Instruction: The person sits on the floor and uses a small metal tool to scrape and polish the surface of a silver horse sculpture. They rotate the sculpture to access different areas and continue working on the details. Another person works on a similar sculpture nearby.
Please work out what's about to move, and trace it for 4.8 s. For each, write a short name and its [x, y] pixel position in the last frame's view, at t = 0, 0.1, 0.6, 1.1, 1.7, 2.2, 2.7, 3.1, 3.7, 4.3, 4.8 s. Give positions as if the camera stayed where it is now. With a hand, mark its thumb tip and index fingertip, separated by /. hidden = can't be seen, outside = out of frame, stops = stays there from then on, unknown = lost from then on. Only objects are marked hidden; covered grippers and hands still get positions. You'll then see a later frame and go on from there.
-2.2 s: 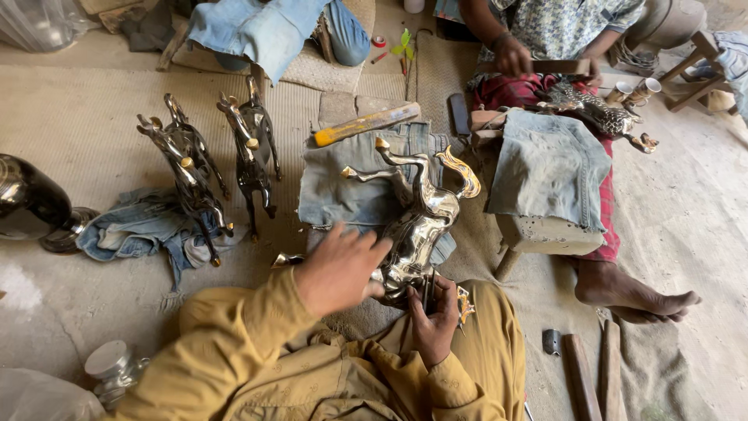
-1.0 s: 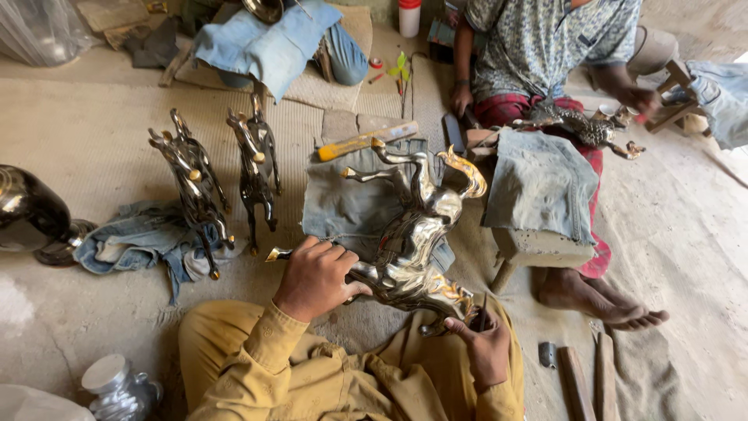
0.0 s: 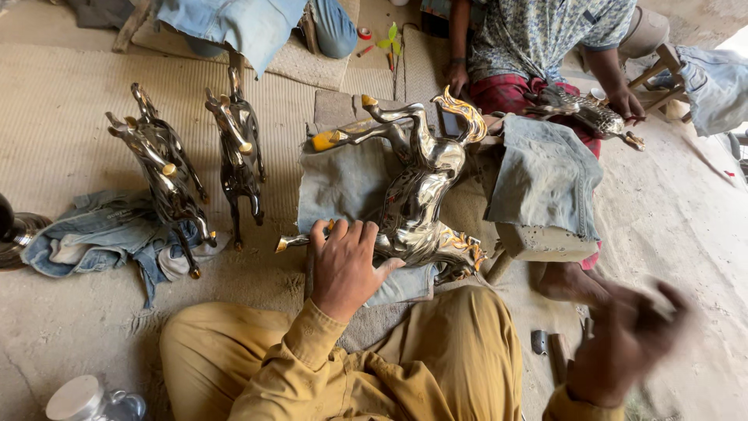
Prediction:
small two-pronged metal tool: [531, 283] [536, 279] [443, 269] [430, 256] [415, 266] [418, 267] [422, 268] [424, 269] [415, 285] [425, 279] [424, 256]
left hand: [401, 264]/[370, 234] [404, 264]/[372, 234] [416, 261]/[376, 235] [411, 252]/[376, 234] [402, 269]/[379, 226] [393, 267]/[380, 224] stops
right hand: [616, 295]/[639, 286] [525, 287]/[532, 269] [439, 281]/[442, 257] [432, 265]/[431, 248] [421, 286]/[412, 268] [420, 268]/[433, 267] [435, 256]/[419, 240] [417, 272]/[425, 270] [401, 286]/[413, 266] [417, 286]/[415, 260] [445, 255]/[439, 260]

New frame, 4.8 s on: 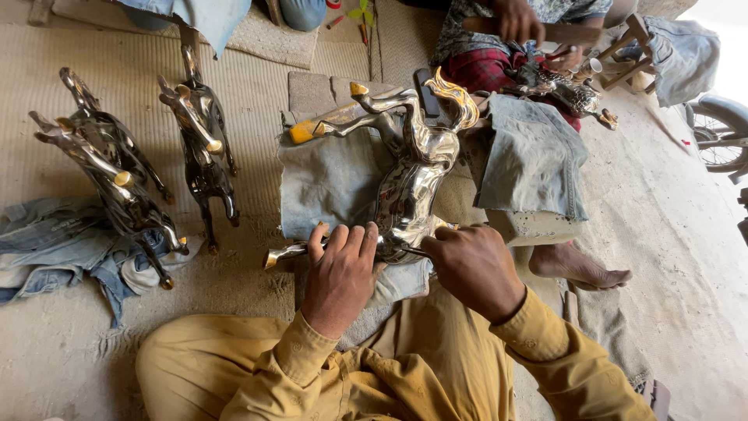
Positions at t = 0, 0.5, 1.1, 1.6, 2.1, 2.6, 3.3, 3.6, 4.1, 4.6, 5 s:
silver horse sculpture with gold mane and tail: [410, 192] [409, 195] [399, 188] [395, 188] [404, 190] [409, 190] [394, 214] [359, 238] [344, 255] [344, 288] [335, 283]
small two-pronged metal tool: [418, 250] [480, 265] [475, 253] [482, 256] [471, 261] [465, 258] [487, 274] [479, 280] [466, 285] [459, 296] [447, 291]
left hand: [383, 266]/[370, 225] [386, 264]/[369, 220] [383, 263]/[365, 218] [373, 242]/[352, 213] [425, 100]/[396, 86] [427, 94]/[405, 92] [359, 240]/[334, 217] [286, 282]/[278, 247] [262, 339]/[263, 282] [234, 380]/[254, 328] [237, 325]/[217, 285]
right hand: [441, 248]/[434, 254] [460, 258]/[470, 252] [470, 245]/[462, 260] [464, 252]/[460, 248] [457, 254]/[452, 250] [451, 248]/[449, 261] [463, 265]/[466, 242] [453, 274]/[460, 246] [432, 291]/[447, 252] [449, 298]/[427, 278] [420, 302]/[422, 277]

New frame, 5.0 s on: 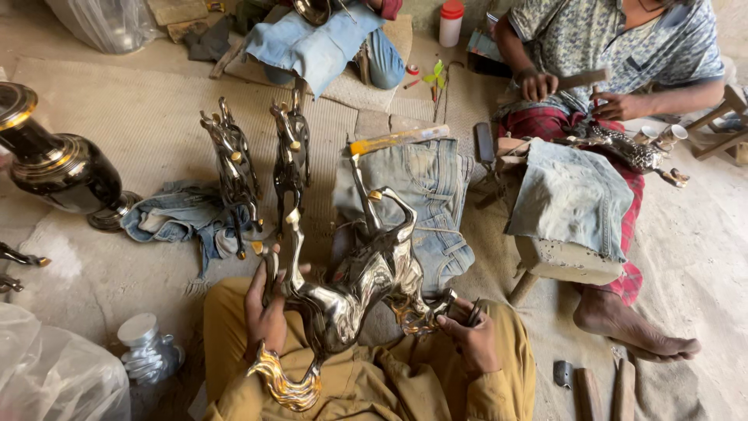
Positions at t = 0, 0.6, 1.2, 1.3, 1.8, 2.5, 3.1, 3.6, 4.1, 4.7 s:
silver horse sculpture with gold mane and tail: [366, 276] [411, 204] [409, 204] [408, 203] [419, 200] [418, 200] [414, 196] stops
small two-pronged metal tool: [473, 316] [529, 213] [515, 225] [493, 262] [464, 298] [438, 285] [430, 260] [427, 264] [432, 265] [436, 266]
left hand: [282, 277]/[277, 247] [343, 231]/[327, 205] [381, 231]/[366, 223] [373, 212]/[363, 217] [392, 226]/[389, 212] [421, 271]/[396, 220] [431, 265]/[393, 220] [414, 275]/[393, 219] [396, 276]/[394, 222] [395, 275]/[395, 222]
right hand: [445, 320]/[452, 300] [499, 216]/[511, 193] [489, 229]/[508, 212] [470, 260]/[488, 244] [453, 304]/[456, 298] [429, 294]/[438, 279] [438, 265]/[428, 255] [437, 268]/[424, 258] [438, 290]/[450, 282] [437, 277]/[432, 259]

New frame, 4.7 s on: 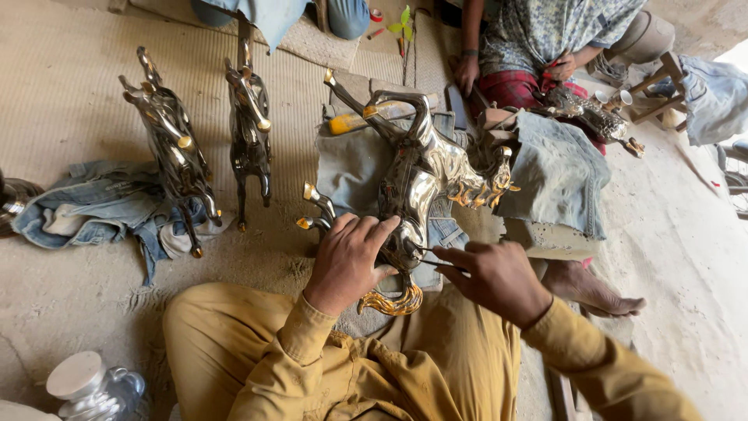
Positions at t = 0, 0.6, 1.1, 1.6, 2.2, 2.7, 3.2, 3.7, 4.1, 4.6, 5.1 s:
small two-pronged metal tool: [439, 260] [435, 281] [430, 281] [430, 279] [436, 267] [442, 254] [433, 253] [431, 251] [420, 245] [407, 239] hidden
left hand: [394, 271]/[395, 215] [398, 273]/[396, 214] [396, 276]/[397, 217] [395, 276]/[398, 218] [398, 277]/[396, 216] [414, 255]/[388, 220] [414, 250]/[387, 220] [415, 252]/[389, 223] [390, 270]/[385, 220] [377, 255]/[380, 221] [381, 253]/[383, 220]
right hand: [441, 272]/[434, 252] [428, 285]/[427, 265] [423, 290]/[425, 272] [431, 289]/[424, 268] [434, 269]/[441, 267] [439, 265]/[436, 243] [429, 262]/[431, 245] [429, 260]/[427, 244] [412, 253]/[410, 251] [421, 245]/[416, 234] [426, 261]/[423, 263]

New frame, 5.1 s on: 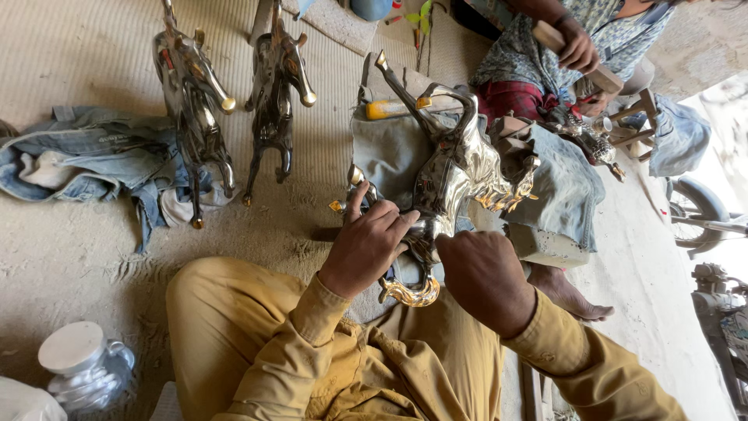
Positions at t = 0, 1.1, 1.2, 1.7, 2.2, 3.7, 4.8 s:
silver horse sculpture with gold mane and tail: [443, 185] [445, 186] [443, 185] [441, 184] [421, 187] [444, 193] [441, 192]
small two-pronged metal tool: hidden [441, 245] [444, 241] [457, 262] [449, 287] [458, 222] [461, 214]
left hand: [406, 245]/[415, 212] [404, 251]/[416, 216] [399, 245]/[416, 214] [384, 215]/[389, 220] [349, 199]/[367, 191] [451, 229]/[412, 161] [416, 207]/[404, 192]
right hand: [455, 257]/[452, 259] [464, 241]/[439, 243] [464, 229]/[449, 233] [467, 262]/[472, 254] [436, 293]/[456, 274] [471, 240]/[453, 225] [472, 227]/[460, 215]

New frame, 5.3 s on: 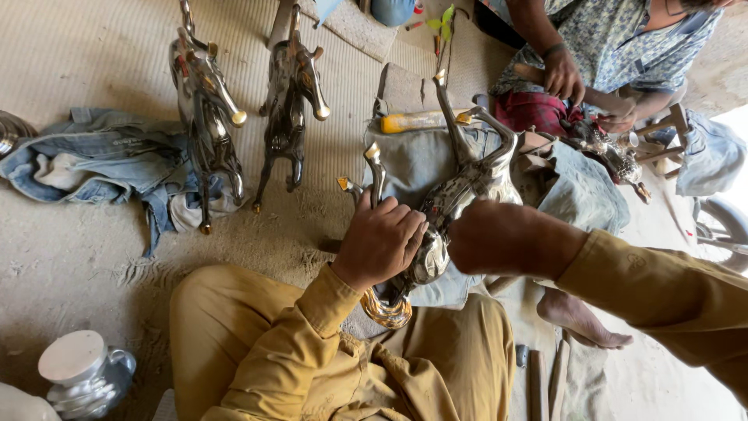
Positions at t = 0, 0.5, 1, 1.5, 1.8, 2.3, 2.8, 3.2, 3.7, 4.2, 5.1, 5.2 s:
silver horse sculpture with gold mane and tail: [450, 205] [456, 214] [458, 210] [455, 209] [454, 213] [455, 225] [474, 234] [475, 237] stops
small two-pronged metal tool: [479, 243] [482, 248] [467, 253] [473, 266] [477, 274] [486, 260] [497, 281] [493, 281] [487, 276] [484, 278] [496, 261] [497, 259]
left hand: [426, 226]/[414, 226] [428, 226]/[416, 228] [427, 229]/[420, 222] [423, 225]/[415, 222] [423, 211]/[405, 217] [437, 208]/[422, 208] [475, 267]/[467, 205] [480, 267]/[466, 212] [476, 270]/[467, 207] [470, 266]/[467, 208] [471, 287]/[459, 223] [465, 288]/[459, 226]
right hand: [478, 234]/[485, 239] [476, 255]/[481, 246] [461, 265]/[464, 251] [469, 232]/[476, 237] [462, 279]/[477, 261] [481, 266]/[482, 253] [489, 283]/[500, 267] [489, 283]/[496, 273] [481, 294]/[484, 266] [481, 300]/[484, 268] [501, 273]/[500, 262] [506, 270]/[496, 254]

